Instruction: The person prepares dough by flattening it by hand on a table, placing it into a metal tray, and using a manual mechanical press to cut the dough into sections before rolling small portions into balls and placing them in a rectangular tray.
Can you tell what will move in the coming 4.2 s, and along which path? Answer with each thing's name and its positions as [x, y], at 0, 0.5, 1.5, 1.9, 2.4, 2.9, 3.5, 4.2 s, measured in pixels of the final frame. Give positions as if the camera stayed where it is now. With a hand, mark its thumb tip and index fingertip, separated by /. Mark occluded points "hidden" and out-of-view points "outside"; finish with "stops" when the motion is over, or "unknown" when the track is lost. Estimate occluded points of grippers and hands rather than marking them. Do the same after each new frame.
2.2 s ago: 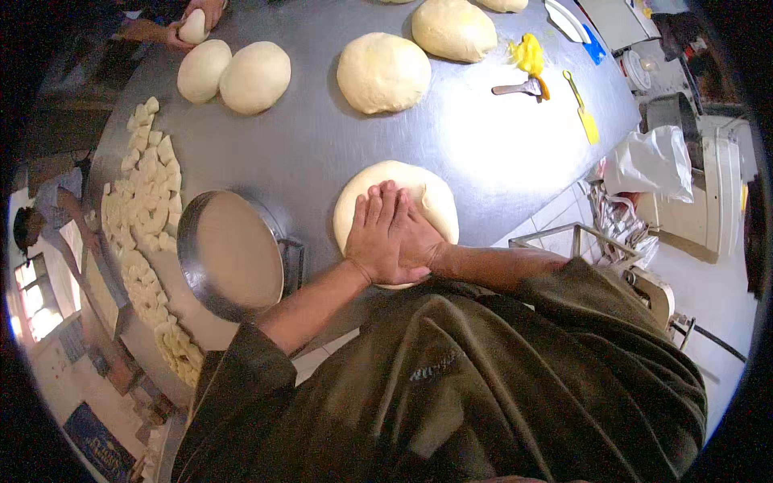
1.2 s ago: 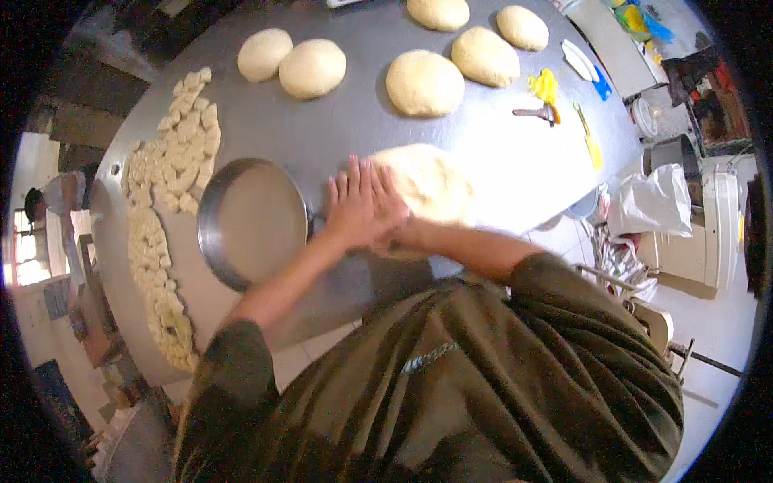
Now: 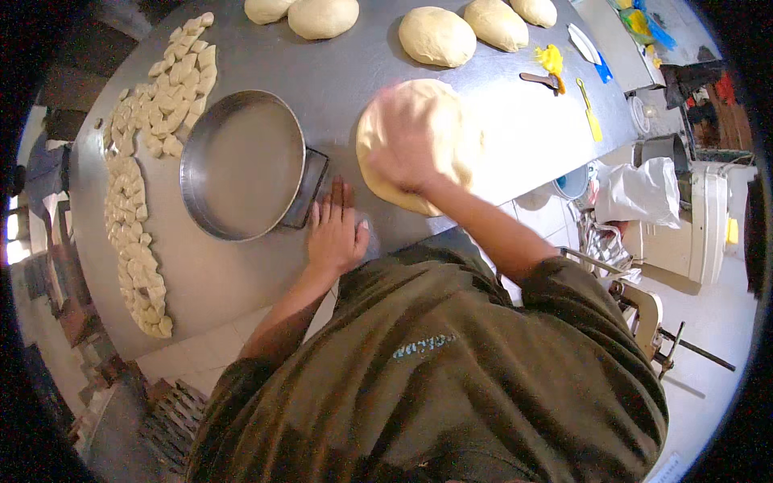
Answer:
large batch of pale dough: [417, 146] [419, 148] [416, 147] [426, 145] [421, 149] [379, 167] [223, 163] [252, 161]
left hand: [360, 225]/[344, 192] [365, 221]/[342, 180] [347, 200]/[336, 182] [345, 129]/[330, 129] [403, 118]/[367, 120] [318, 201]/[297, 185] [258, 177]/[239, 150] [228, 166]/[205, 167]
right hand: [359, 160]/[376, 111] [419, 113]/[431, 74] [409, 122]/[406, 85] [390, 148]/[377, 109] [433, 113]/[446, 89] [415, 125]/[402, 125] [219, 126]/[218, 111] [241, 149]/[244, 112]

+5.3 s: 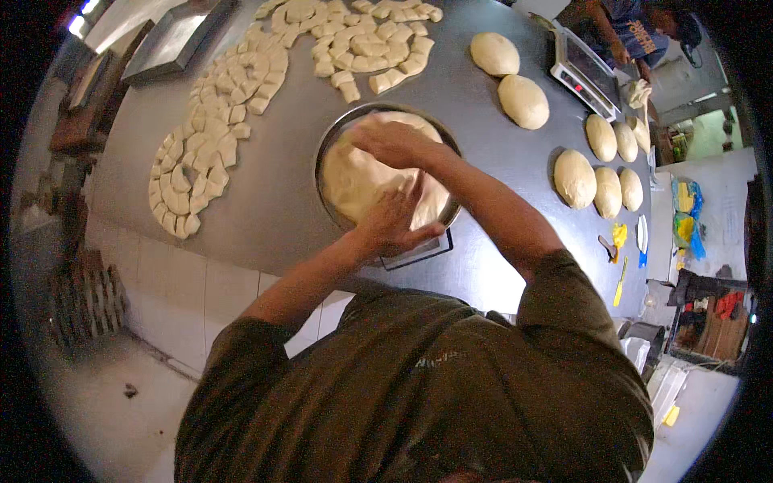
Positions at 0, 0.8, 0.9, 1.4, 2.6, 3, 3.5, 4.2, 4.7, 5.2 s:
large batch of pale dough: [384, 171] [381, 174] [382, 175] [385, 186] [376, 168] [378, 170] [378, 173] [398, 199] [394, 169] [409, 185]
round metal pan with handle: [388, 173] [388, 173] [388, 173] [388, 173] [378, 171] [379, 173] [379, 171] [414, 188] stops
left hand: [435, 254]/[420, 196] [453, 271]/[445, 210] [450, 272]/[442, 210] [391, 276]/[376, 233] [320, 187]/[296, 163] [306, 183]/[299, 163] [317, 195]/[299, 163] [383, 163]/[377, 124] [405, 154]/[412, 119] [457, 192]/[464, 159]
right hand: [360, 176]/[356, 145] [340, 201]/[333, 173] [333, 175]/[332, 158] [329, 176]/[339, 151] [381, 204]/[388, 189] [351, 225]/[327, 210] [326, 171]/[322, 153] [390, 164]/[394, 138] [426, 178]/[430, 161] [485, 193]/[490, 179]

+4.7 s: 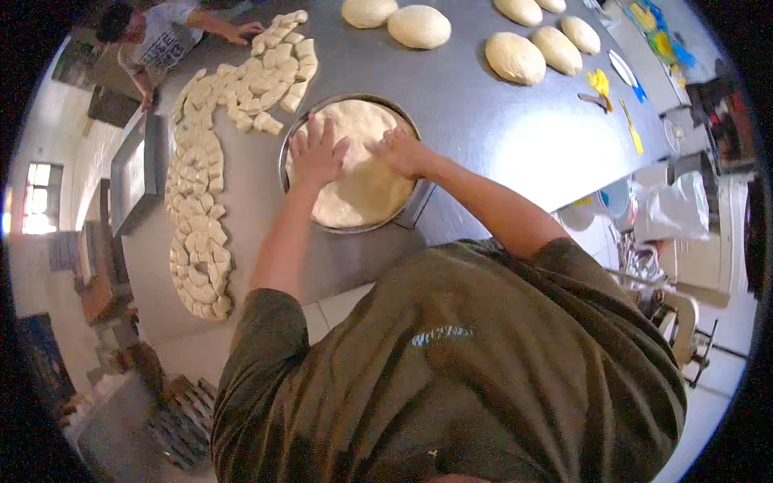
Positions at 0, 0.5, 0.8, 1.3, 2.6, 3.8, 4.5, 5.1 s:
large batch of pale dough: [351, 163] [363, 168] [366, 162] [373, 163] [363, 169] [546, 229] [619, 349] hidden
round metal pan with handle: [351, 163] [351, 163] [351, 163] [351, 163] [351, 163] [547, 231] [617, 348] [630, 345]
left hand: [349, 147]/[335, 117] [407, 147]/[395, 117] [412, 162]/[411, 137] [428, 199]/[428, 176] [304, 175]/[297, 161] [313, 188]/[276, 181] [505, 199]/[497, 148] [479, 176]/[484, 135]
right hand: [384, 153]/[380, 137] [433, 132]/[434, 117] [427, 134]/[431, 116] [433, 132]/[429, 115] [329, 202]/[320, 185] [567, 280]/[565, 276] [599, 366]/[595, 366] [629, 383]/[625, 361]

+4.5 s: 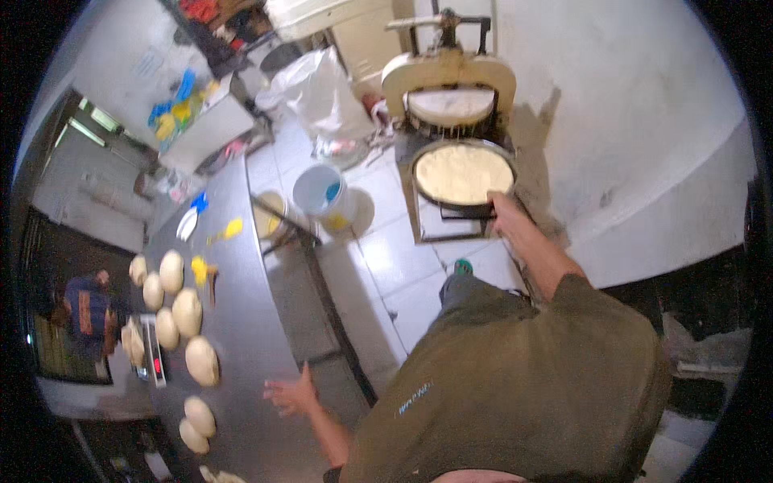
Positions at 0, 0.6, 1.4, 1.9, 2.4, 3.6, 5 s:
round metal pan with handle: [464, 176] [461, 148] [445, 104] [445, 104] [445, 104] [445, 104] [455, 156]
white press crossbar handle: [432, 21] [432, 21] [448, 34] [449, 38] [448, 38] [457, 23] [425, 5]
left hand: [307, 372]/[265, 384] [296, 383]/[261, 385] [425, 51]/[412, 44] [418, 56]/[410, 52] [418, 25]/[407, 38] outside [421, 45]/[416, 34]
right hand: [487, 200]/[488, 203] [505, 137]/[482, 146] outside outside unknown

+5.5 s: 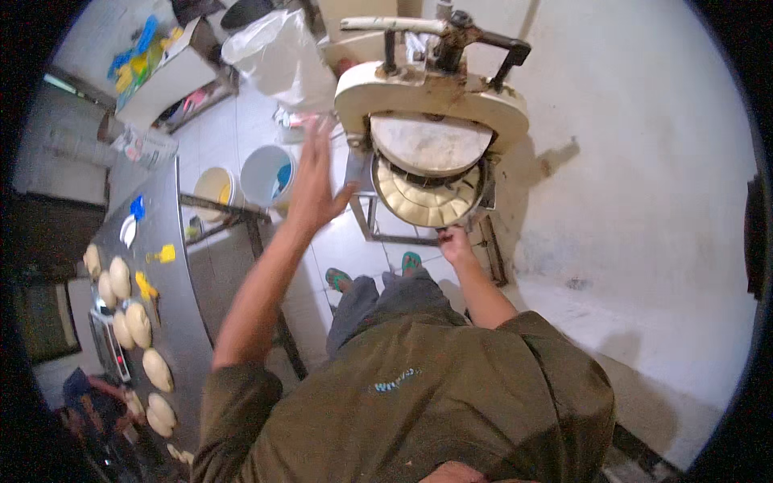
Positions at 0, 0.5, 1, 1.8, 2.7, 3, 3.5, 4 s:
large batch of pale dough: [426, 193] [430, 248] [386, 267] hidden hidden hidden [415, 470] [415, 470]
round metal pan with handle: [429, 196] [432, 243] [387, 265] [492, 443] [416, 469] [407, 465] outside [300, 479]
left hand: [346, 184]/[321, 130] [313, 437]/[292, 451] [415, 395]/[389, 412] [520, 422]/[524, 431] [467, 440]/[474, 467] [471, 443]/[477, 466] [464, 443]/[474, 464] [461, 444]/[466, 470]
right hand: [444, 228]/[445, 221] [503, 267]/[491, 259] [449, 210]/[446, 210] [502, 359]/[503, 369] [447, 418]/[431, 422] [455, 384]/[452, 391] [464, 453]/[446, 460] [317, 409]/[305, 415]

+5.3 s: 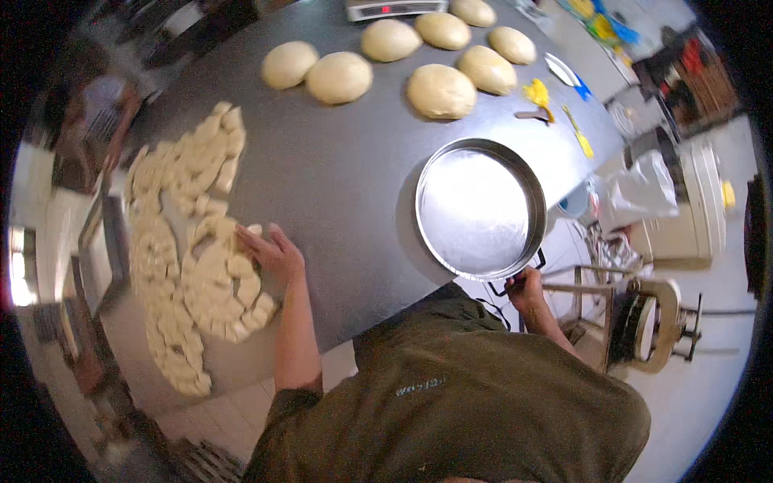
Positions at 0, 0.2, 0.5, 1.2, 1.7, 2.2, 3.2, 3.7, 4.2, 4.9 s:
round metal pan with handle: [481, 210] [505, 245] [524, 302] [614, 374] [622, 350] [633, 346] hidden hidden hidden hidden
small cut dough piece: [254, 231] [271, 217] [268, 216] [275, 222] stops
left hand: [279, 223]/[259, 216] [310, 222]/[296, 204] [304, 216]/[285, 196] [426, 277]/[445, 229] [401, 274]/[424, 226] [411, 283]/[420, 238] [406, 451]/[404, 448] [392, 452]/[396, 449] [387, 468]/[393, 465] outside
right hand: [520, 269]/[518, 268] [544, 293]/[538, 293] [537, 354]/[534, 356] [597, 387]/[593, 389] [595, 365]/[595, 365] [605, 331]/[603, 333] [471, 214]/[474, 200] [404, 370]/[407, 364] [376, 382]/[375, 376] [326, 436]/[331, 430]

